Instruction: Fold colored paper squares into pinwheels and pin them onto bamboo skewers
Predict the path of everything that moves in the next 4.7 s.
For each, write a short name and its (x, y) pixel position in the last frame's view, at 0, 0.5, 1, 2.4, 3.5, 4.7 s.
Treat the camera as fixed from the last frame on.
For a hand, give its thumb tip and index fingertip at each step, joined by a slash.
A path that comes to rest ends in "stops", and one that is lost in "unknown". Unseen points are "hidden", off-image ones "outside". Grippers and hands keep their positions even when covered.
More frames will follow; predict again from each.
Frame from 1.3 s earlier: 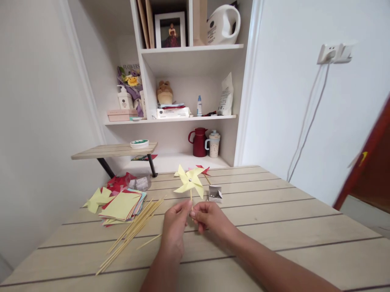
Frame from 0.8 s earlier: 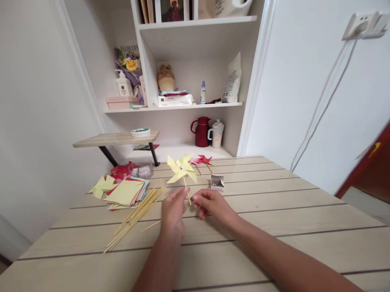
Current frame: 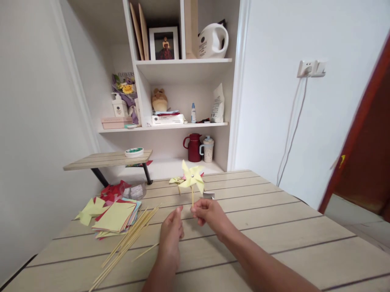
yellow paper pinwheel on skewer: (193, 178) (218, 169) (213, 173) (215, 176) (211, 177) (208, 178)
left hand: (183, 207)/(185, 209) (186, 210)/(190, 217) (184, 215)/(192, 223) unknown
right hand: (190, 208)/(195, 212) (221, 184)/(223, 187) (220, 187)/(223, 186) (220, 186)/(224, 188) (214, 186)/(216, 186) (208, 195)/(204, 198)

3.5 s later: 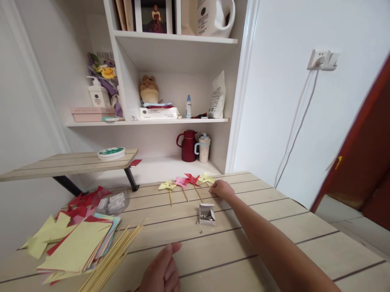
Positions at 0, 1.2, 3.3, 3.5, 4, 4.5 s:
yellow paper pinwheel on skewer: (207, 180) (207, 189) stops
left hand: (171, 244)/(181, 249) outside (96, 248)/(97, 232) (91, 250)/(95, 230) (95, 250)/(95, 230) (100, 253)/(98, 235)
right hand: (210, 191)/(213, 191) (208, 217)/(201, 217) (184, 279)/outside (184, 280)/outside (185, 283)/outside (185, 285)/outside

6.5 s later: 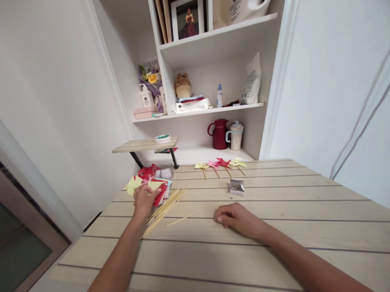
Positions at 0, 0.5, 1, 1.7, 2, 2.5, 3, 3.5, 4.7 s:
yellow paper square: (154, 186) (156, 189) (157, 189) (155, 187) (155, 185) (147, 174) (222, 183) (240, 178) (232, 191)
left hand: (157, 189)/(151, 194) (154, 190)/(155, 186) (161, 197)/(158, 191) (158, 193)/(156, 190) (153, 190)/(155, 193) (142, 177)/(144, 178) (224, 204)/(231, 202) (202, 177)/(201, 170) (218, 186)/(227, 189)
right hand: (219, 220)/(221, 227) (220, 220)/(220, 227) (221, 221)/(222, 228) (220, 221)/(221, 228) (220, 221)/(221, 228) (216, 213)/(214, 217) (232, 186)/(228, 179) (246, 179)/(245, 168) (240, 189)/(236, 176)

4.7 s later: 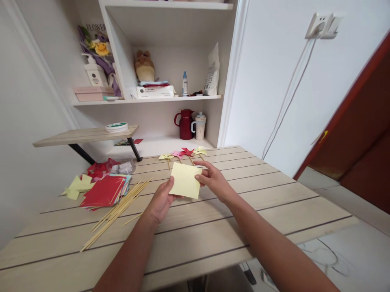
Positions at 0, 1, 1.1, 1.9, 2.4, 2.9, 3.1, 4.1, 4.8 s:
yellow paper square: (185, 180) (174, 177) (171, 177) (178, 178) (179, 176) (179, 176) (179, 175) (185, 185) (188, 176)
left hand: (175, 176)/(185, 179) (171, 175)/(174, 170) (167, 173)/(172, 170) (177, 177)/(183, 176) (185, 183)/(187, 180) (185, 184)/(187, 184) (185, 183)/(187, 185) (184, 186)/(187, 182) (187, 184)/(188, 184)
right hand: (196, 176)/(194, 164) (192, 178)/(189, 164) (192, 180)/(187, 167) (187, 182)/(188, 184) (188, 182)/(190, 186) (188, 182)/(191, 186) (188, 181)/(191, 186) (190, 182)/(188, 184) (192, 177)/(191, 176)

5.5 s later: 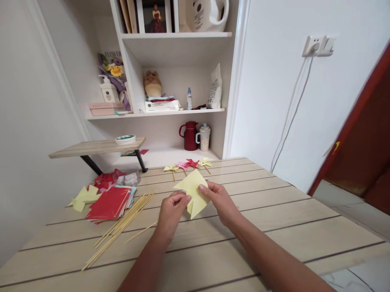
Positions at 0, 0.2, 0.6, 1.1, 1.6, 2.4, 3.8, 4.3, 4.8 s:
left hand: (192, 196)/(192, 203) (191, 196)/(193, 202) (189, 195)/(192, 199) (190, 196)/(192, 195) (193, 196)/(193, 195) (188, 192)/(193, 190) (195, 196)/(189, 188) (192, 196)/(195, 199) (190, 199)/(193, 200)

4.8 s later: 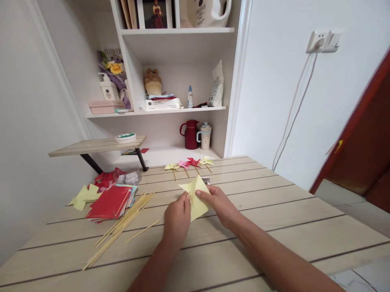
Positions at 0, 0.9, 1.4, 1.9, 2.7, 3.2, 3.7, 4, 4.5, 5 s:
left hand: (192, 198)/(195, 199) (192, 194)/(189, 185) (195, 194)/(197, 195) (196, 196)/(194, 200) (194, 192)/(198, 193) (196, 198)/(197, 199) (196, 198)/(196, 204) (192, 196)/(192, 203) (190, 194)/(190, 207) (190, 193)/(191, 204)
right hand: (196, 189)/(194, 197) (197, 188)/(195, 188) (197, 192)/(197, 192) (198, 189)/(195, 193) (197, 187)/(195, 191) (198, 188)/(196, 193) (198, 189)/(195, 194) stops

